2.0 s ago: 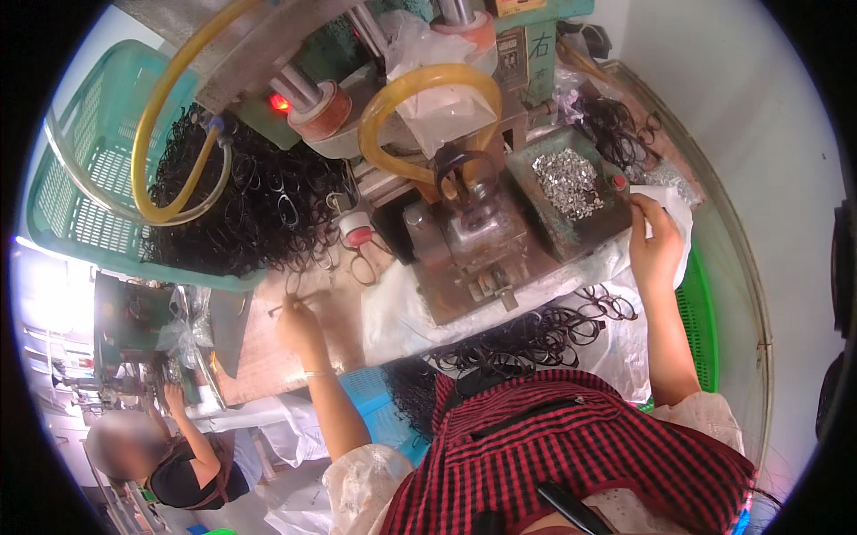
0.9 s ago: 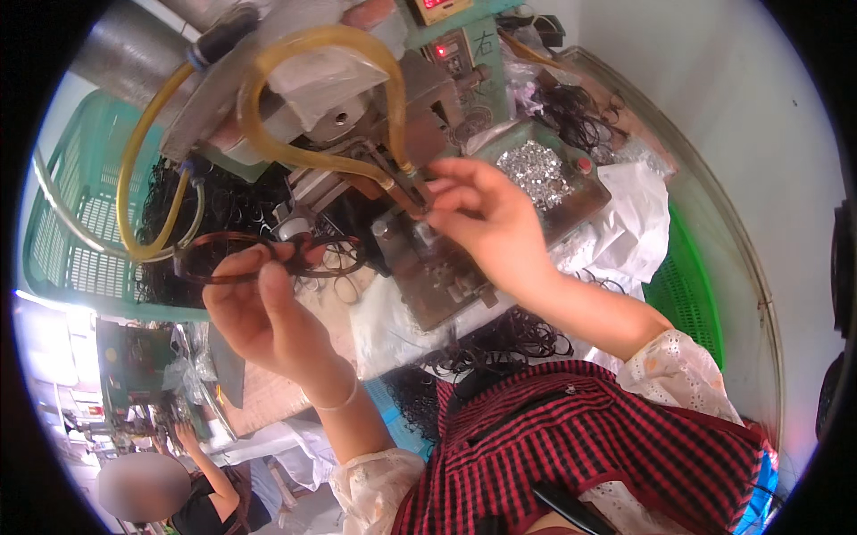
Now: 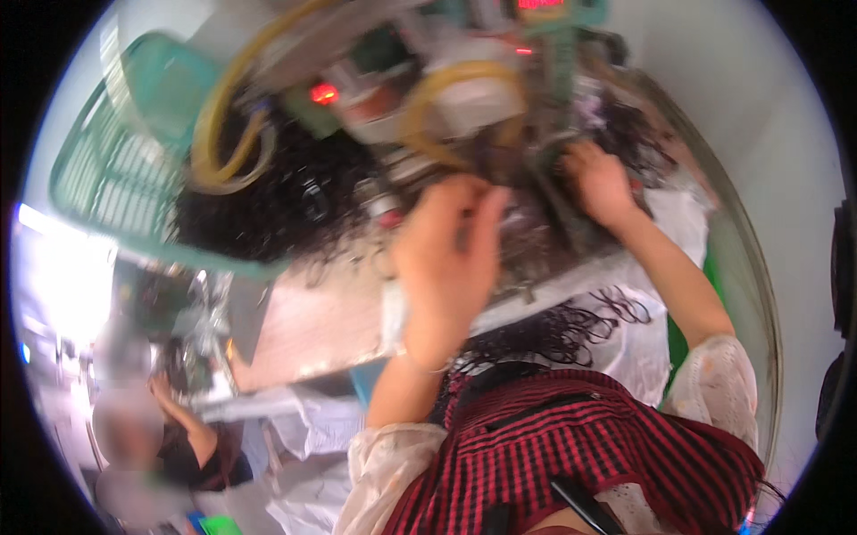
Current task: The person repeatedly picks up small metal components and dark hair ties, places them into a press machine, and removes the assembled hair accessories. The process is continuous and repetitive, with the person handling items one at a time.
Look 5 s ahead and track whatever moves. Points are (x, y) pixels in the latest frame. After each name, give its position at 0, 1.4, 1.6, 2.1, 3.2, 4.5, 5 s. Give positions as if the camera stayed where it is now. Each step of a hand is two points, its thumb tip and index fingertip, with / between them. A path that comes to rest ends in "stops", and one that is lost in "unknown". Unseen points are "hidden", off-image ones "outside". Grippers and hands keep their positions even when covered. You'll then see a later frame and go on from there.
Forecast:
dark plastic eyeglass frame: hidden (344, 247) (322, 248) (437, 215) (473, 160) hidden hidden
dark plastic eyeglass frame: hidden hidden hidden hidden hidden (345, 262) (475, 163)
left hand: (497, 202)/(480, 185) (358, 257)/(354, 258) (335, 235)/(326, 230) (467, 227)/(455, 217) (390, 235)/(391, 224) (320, 256)/(307, 240) (488, 190)/(477, 179)
right hand: (577, 178)/(572, 168) (517, 203)/(517, 169) (508, 202)/(508, 164) (606, 210)/(612, 197) (585, 176)/(586, 165) (524, 220)/(525, 172) (614, 201)/(614, 191)

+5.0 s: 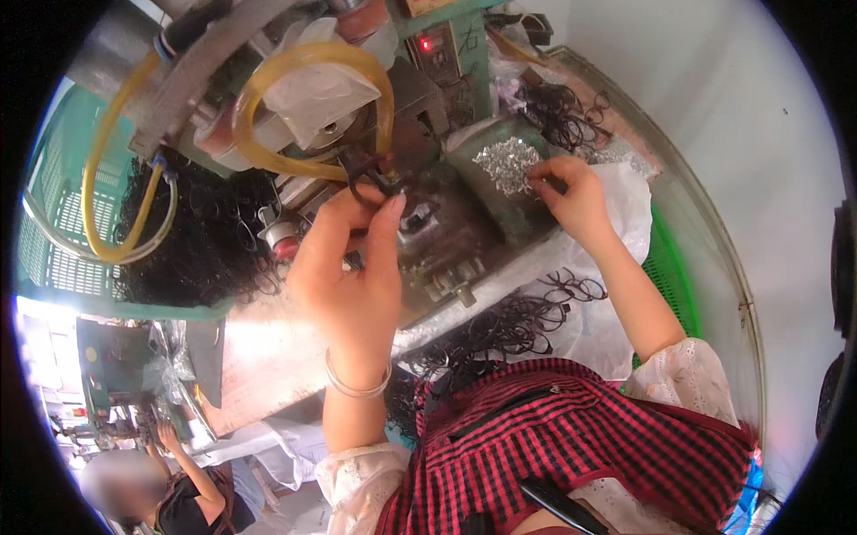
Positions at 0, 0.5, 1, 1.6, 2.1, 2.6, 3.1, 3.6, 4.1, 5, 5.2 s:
dark plastic eyeglass frame: (366, 181) (379, 179) (379, 179) (383, 184) hidden hidden hidden hidden hidden hidden hidden
dark plastic eyeglass frame: hidden hidden hidden (284, 285) (297, 307) (393, 177) (446, 166) (446, 166) (391, 189) hidden hidden
dark plastic eyeglass frame: hidden hidden hidden hidden hidden hidden hidden hidden (284, 280) (372, 196) (438, 158)
left hand: (388, 205)/(373, 196) (244, 326)/(241, 317) (322, 266)/(317, 259) (284, 286)/(283, 285) (293, 310)/(268, 301) (390, 208)/(382, 195) (227, 315)/(223, 311) (306, 276)/(302, 272) (280, 286)/(282, 281) (379, 217)/(366, 212) (407, 208)/(392, 196)
right hand: (542, 182)/(540, 172) (541, 191)/(537, 177) (578, 196)/(575, 185) (429, 203)/(427, 166) (488, 220)/(481, 178) (516, 171)/(516, 165) (521, 155)/(523, 147) (605, 184)/(602, 175) (432, 199)/(428, 167) (504, 166)/(504, 153) (530, 155)/(531, 147)

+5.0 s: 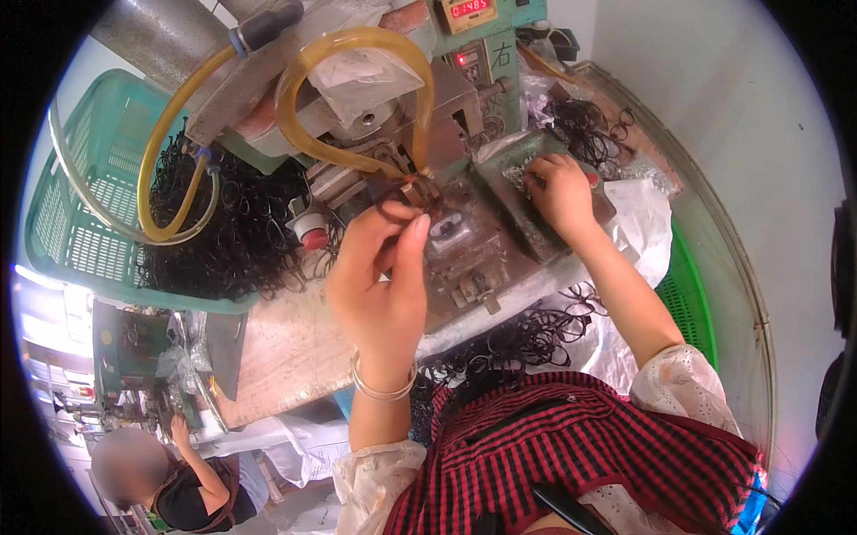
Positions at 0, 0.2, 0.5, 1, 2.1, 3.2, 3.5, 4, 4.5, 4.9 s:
dark plastic eyeglass frame: (406, 203) (470, 170) (504, 164) (497, 166) hidden hidden hidden hidden hidden hidden
dark plastic eyeglass frame: hidden hidden hidden hidden (290, 276) (486, 174) (486, 174) (486, 174) (433, 188) hidden
dark plastic eyeglass frame: hidden hidden hidden hidden hidden hidden hidden hidden (299, 289) (266, 297)
left hand: (420, 223)/(409, 217) (447, 215)/(434, 203) (439, 251)/(419, 237) (244, 221)/(231, 221) (270, 277)/(275, 262) (442, 272)/(425, 256) (265, 311)/(261, 306) (269, 259)/(267, 245) (304, 279)/(307, 278) (254, 306)/(254, 293)
right hand: (533, 180)/(533, 168) (559, 170)/(560, 163) (550, 160)/(549, 148) (539, 171)/(538, 163) (451, 217)/(450, 171) (536, 172)/(533, 164) (546, 173)/(542, 163) (623, 204)/(621, 194) (471, 209)/(470, 184) (465, 238)/(450, 184)

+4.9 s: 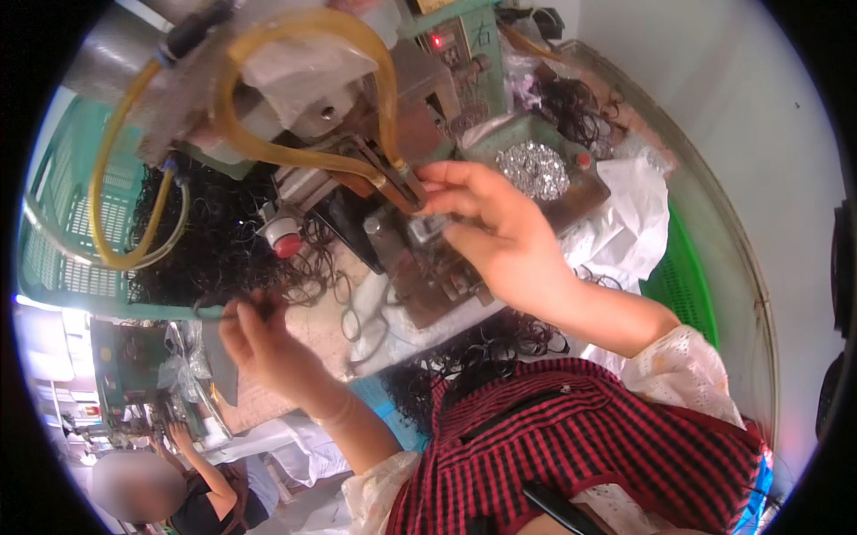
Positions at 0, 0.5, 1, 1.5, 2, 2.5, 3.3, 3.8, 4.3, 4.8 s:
dark plastic eyeglass frame: (248, 305) (381, 196) (402, 187) (402, 187) (402, 187) hidden hidden hidden hidden hidden
dark plastic eyeglass frame: hidden hidden hidden hidden hidden (260, 281) (430, 176) (454, 180) (454, 180) (444, 151)
dark plastic eyeglass frame: hidden hidden hidden hidden hidden hidden hidden hidden (360, 289) (306, 260)
left hand: (237, 315)/(237, 301) (401, 215)/(388, 207) (406, 282)/(389, 269) (271, 277)/(267, 276) (270, 270)/(263, 265) (252, 289)/(248, 286) (417, 208)/(405, 195) (268, 296)/(267, 290) (333, 280)/(333, 275) (294, 257)/(293, 251)
right hand: (446, 230)/(427, 174) (534, 166)/(534, 158) (539, 155)/(534, 144) (523, 165)/(523, 155) (511, 190)/(504, 176) (430, 208)/(425, 162) (547, 155)/(547, 145) (547, 164)/(542, 153) (582, 176)/(580, 165) (489, 165)/(496, 123)

